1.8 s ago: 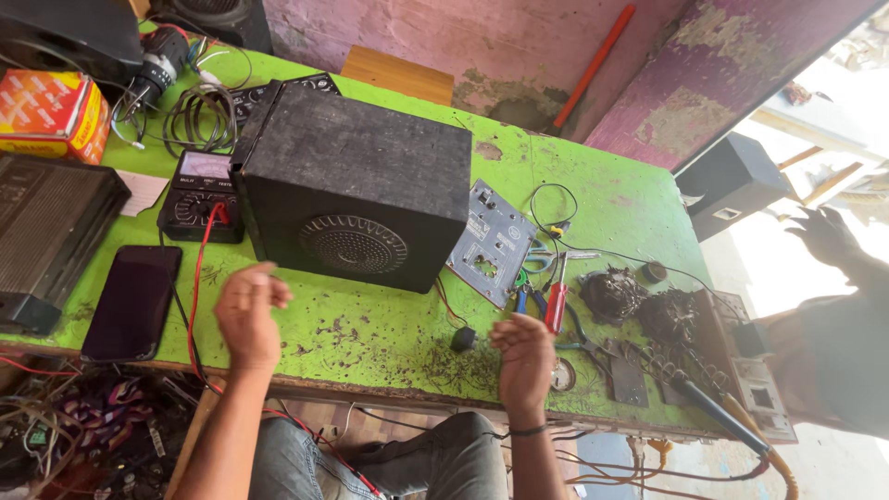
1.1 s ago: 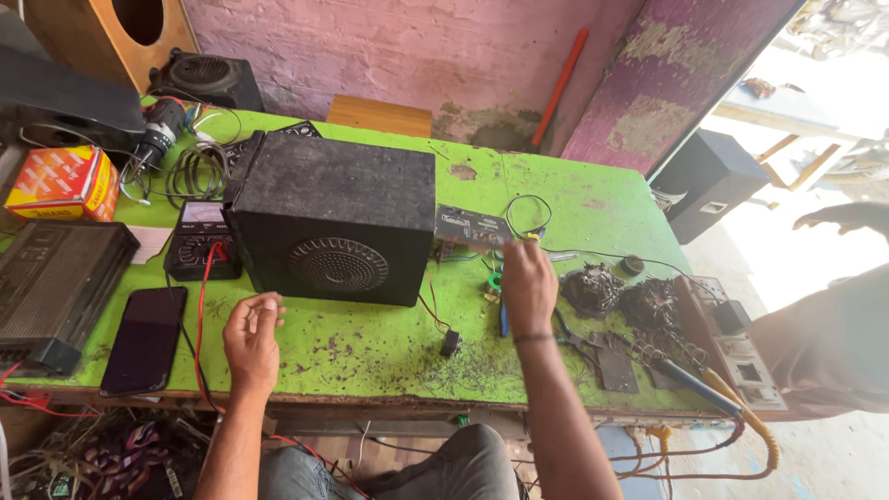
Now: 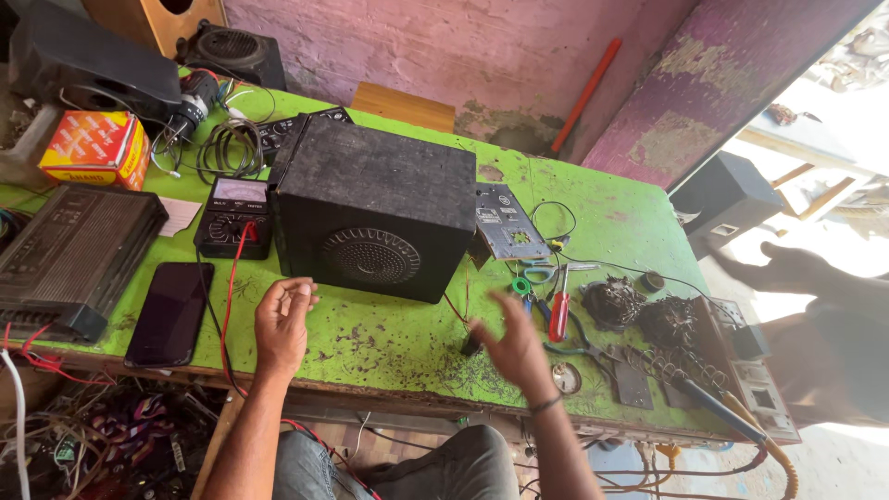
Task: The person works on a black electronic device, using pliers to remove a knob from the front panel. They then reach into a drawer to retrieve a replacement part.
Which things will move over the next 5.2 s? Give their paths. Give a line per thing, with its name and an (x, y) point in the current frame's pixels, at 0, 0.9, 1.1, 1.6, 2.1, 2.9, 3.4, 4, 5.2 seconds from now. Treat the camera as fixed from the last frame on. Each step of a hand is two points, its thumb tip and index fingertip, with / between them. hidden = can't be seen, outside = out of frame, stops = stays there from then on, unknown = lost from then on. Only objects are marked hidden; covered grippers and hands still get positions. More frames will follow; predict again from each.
small black wired component: (472, 343) (325, 165) (315, 156) (393, 255) stops
thin red wire: hidden hidden hidden hidden (282, 81) (216, 114) (209, 143) (211, 154) (192, 154)
left hand: (296, 272)/(304, 269) (96, 107)/(107, 110) (99, 97)/(111, 99) (121, 70)/(129, 72) (112, 88)/(121, 90) (147, 110)/(152, 107) (196, 142)/(219, 152) (204, 161)/(223, 162) (200, 156)/(209, 162)
right hand: (446, 308)/(473, 268) (338, 149)/(328, 144) (330, 144)/(320, 142) (227, 90)/(243, 77) (301, 93)/(298, 88) (233, 147)/(230, 154) (235, 188)/(245, 184) (213, 182)/(212, 174) (214, 171)/(208, 174)

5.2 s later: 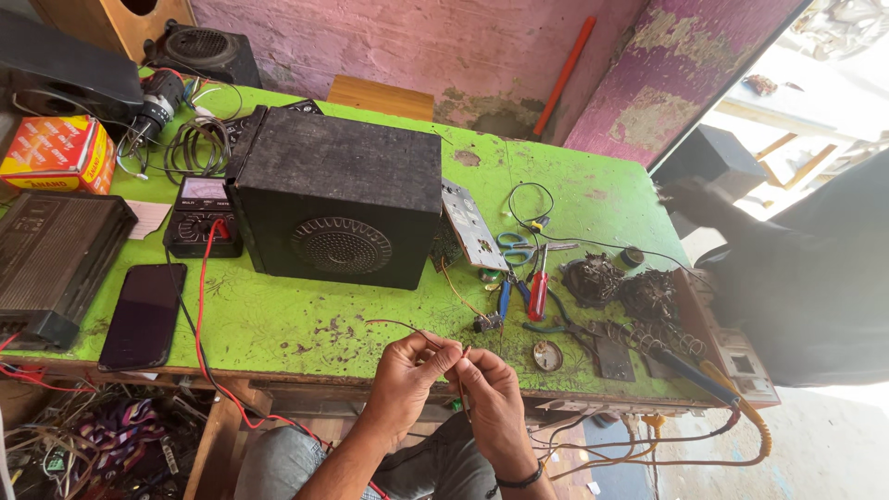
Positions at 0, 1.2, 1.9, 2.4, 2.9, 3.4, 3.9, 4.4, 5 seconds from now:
black wooden speaker box: (342, 197) (342, 197) (342, 197) (342, 197) (342, 197) (342, 197) (342, 197) (342, 197) (332, 231)
black plastic front panel: (238, 183) (238, 183) (238, 183) (238, 183) (238, 183) (238, 183) (238, 183) (238, 183) (212, 276)
thin red wire: (433, 342) (451, 333) (478, 332) hidden hidden hidden hidden hidden hidden
left hand: (454, 351)/(458, 353) (481, 339)/(481, 329) (416, 315)/(401, 295) (353, 290)/(349, 292) (314, 258)/(309, 259) (329, 251)/(324, 254) (358, 242)/(353, 243) (292, 205)/(246, 183) (220, 319)/(169, 303)
right hand: (463, 362)/(452, 364) (478, 357)/(470, 361) (508, 353)/(500, 350) (544, 235)/(556, 229) (381, 301)/(384, 297) (418, 272)/(417, 263) (428, 235)/(445, 210) (402, 250)/(427, 229) (324, 300)/(385, 271)

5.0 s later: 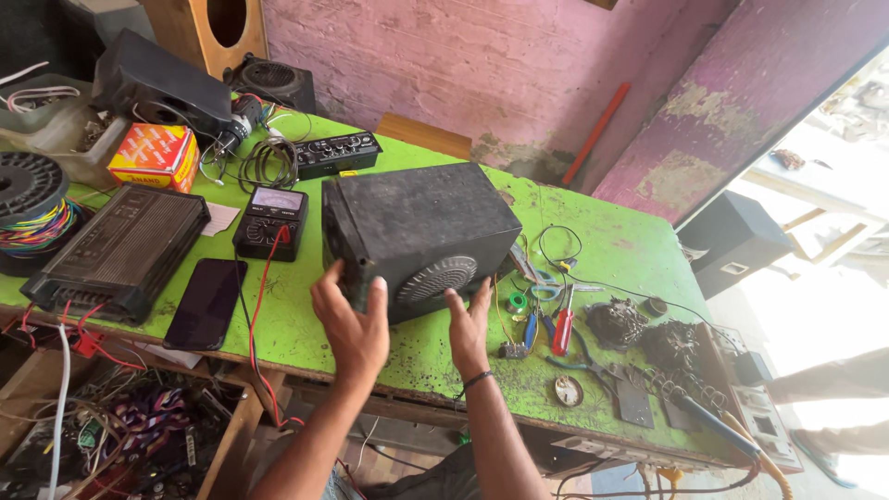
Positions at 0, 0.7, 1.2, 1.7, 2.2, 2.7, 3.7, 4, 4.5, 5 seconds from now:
black wooden speaker box: (428, 233) (438, 237) (438, 227) (440, 221) (446, 233) (446, 226) (458, 222) (447, 226) (433, 209) (433, 209)
black plastic front panel: (343, 253) (369, 281) (326, 317) (344, 351) (368, 376) (379, 368) (393, 352) (390, 365) (411, 351) (408, 334)
left hand: (380, 279)/(339, 259) (370, 230)/(351, 216) (270, 269)/(274, 262) (308, 349)/(262, 329) (322, 399)/(325, 389) (330, 397)/(345, 396) (351, 331)/(343, 318) (377, 317)/(370, 303) (385, 296)/(378, 291) (358, 259)/(354, 264)
right hand: (447, 282)/(493, 267) (400, 335)/(460, 286) (437, 303)/(456, 284) (403, 309)/(461, 274) (428, 320)/(470, 284) (436, 315)/(465, 294) (445, 300)/(466, 282) (446, 306)/(458, 289) (455, 290)/(462, 280) (449, 297)/(452, 295)

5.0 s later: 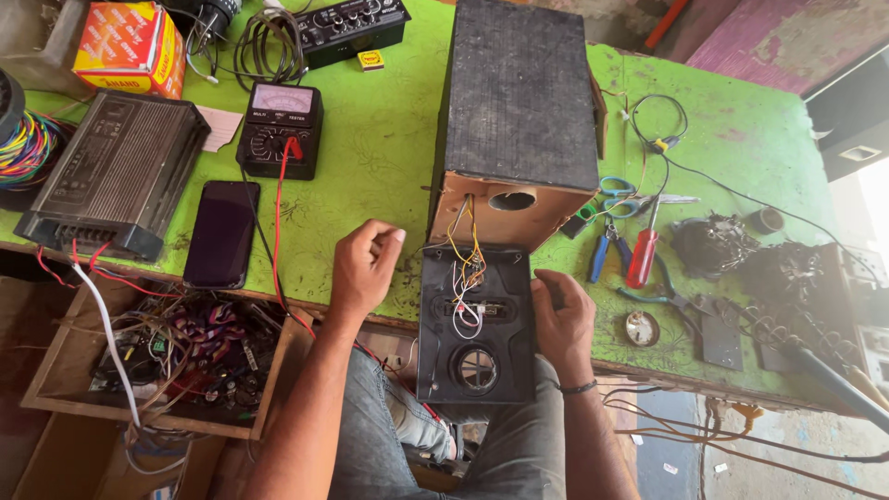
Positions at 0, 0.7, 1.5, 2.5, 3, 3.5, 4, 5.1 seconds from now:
black plastic front panel: (475, 324) (475, 324) (475, 324) (475, 324) (475, 324) (482, 334) (522, 276) (533, 267)
left hand: (402, 232)/(397, 237) (404, 222)/(387, 230) (406, 231)/(402, 235) (418, 242)/(413, 245) (430, 260)/(423, 248) (457, 331)/(454, 295) (513, 332)/(507, 320) (518, 327)/(520, 308)
right hand: (538, 282)/(541, 275) (527, 264)/(529, 259) (529, 275)/(532, 270) (541, 287)/(545, 282) (567, 391)/(591, 358) (569, 384)/(596, 349) (579, 343)/(586, 323) (535, 313)/(543, 309)

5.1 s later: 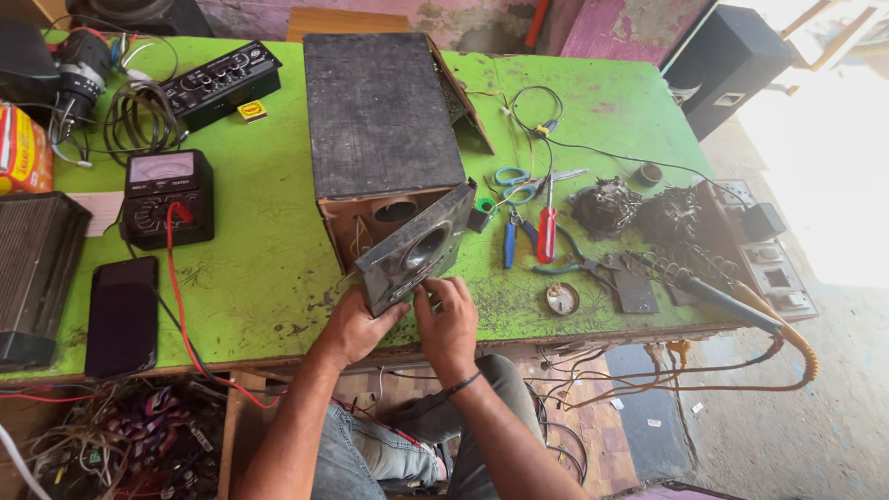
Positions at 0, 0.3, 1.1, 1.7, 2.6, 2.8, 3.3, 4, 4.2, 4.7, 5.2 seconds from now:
black plastic front panel: (417, 250) (418, 250) (388, 259) (384, 269) (412, 240) (409, 245) (407, 250) (406, 246) (409, 246) (409, 245) (419, 261)
green-handled needle-nose pliers: (582, 264) (582, 264) (582, 264) (572, 210) (500, 388) (484, 428) (462, 362) (446, 357) (450, 352) (447, 343) (449, 335)
left hand: (406, 306)/(407, 288) (410, 305)/(411, 292) (367, 314)/(368, 298) (363, 330)/(364, 309) (394, 290)/(394, 277) (392, 303)/(394, 286) (389, 311)/(392, 294) (383, 305)/(385, 292) stops
right hand: (418, 288)/(423, 282) (419, 291)/(423, 285) (553, 250)/(552, 236) (564, 225)/(574, 220) (451, 436)/(429, 444) (458, 440)/(437, 431) (452, 401)/(427, 364) (433, 401)/(424, 343) (435, 371)/(432, 356) (456, 345)/(426, 363) (455, 330)/(454, 362)

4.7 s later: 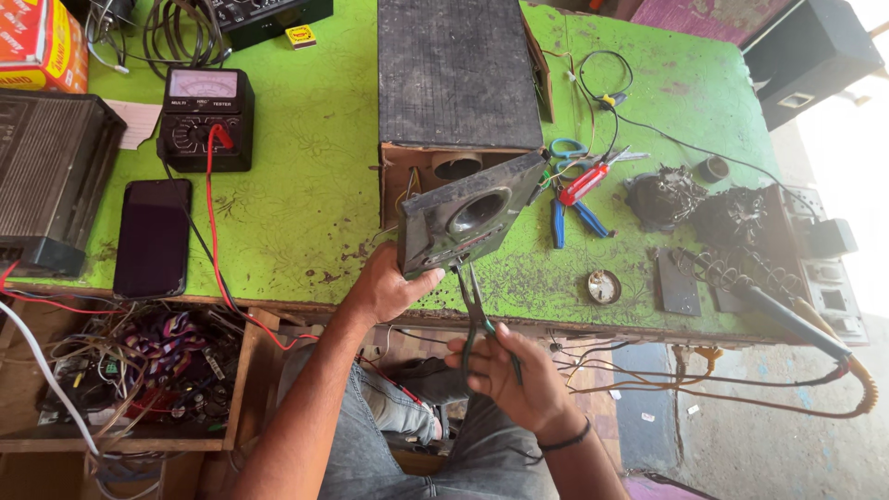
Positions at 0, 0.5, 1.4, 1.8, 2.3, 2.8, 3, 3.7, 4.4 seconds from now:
black plastic front panel: (469, 215) (477, 233) (473, 230) (475, 231) (468, 237) (454, 226) (451, 233) (454, 238) (457, 243)
green-handled needle-nose pliers: (476, 317) (481, 308) (473, 310) (473, 309) (466, 311) (453, 324) (451, 326) (456, 320) (457, 320)
left hand: (440, 273)/(441, 261) (440, 274)/(443, 259) (437, 273)/(437, 263) (437, 274)/(437, 266) (431, 276)/(433, 266) (420, 289)/(425, 277) (421, 292)/(426, 273) stops
right hand: (505, 326)/(472, 340) (503, 310)/(499, 343) (496, 313)/(503, 348) (496, 314)/(505, 346) (484, 321)/(476, 342) (478, 339)/(440, 356) (471, 334)/(442, 358) (478, 325)/(486, 359) (477, 326)/(487, 363)

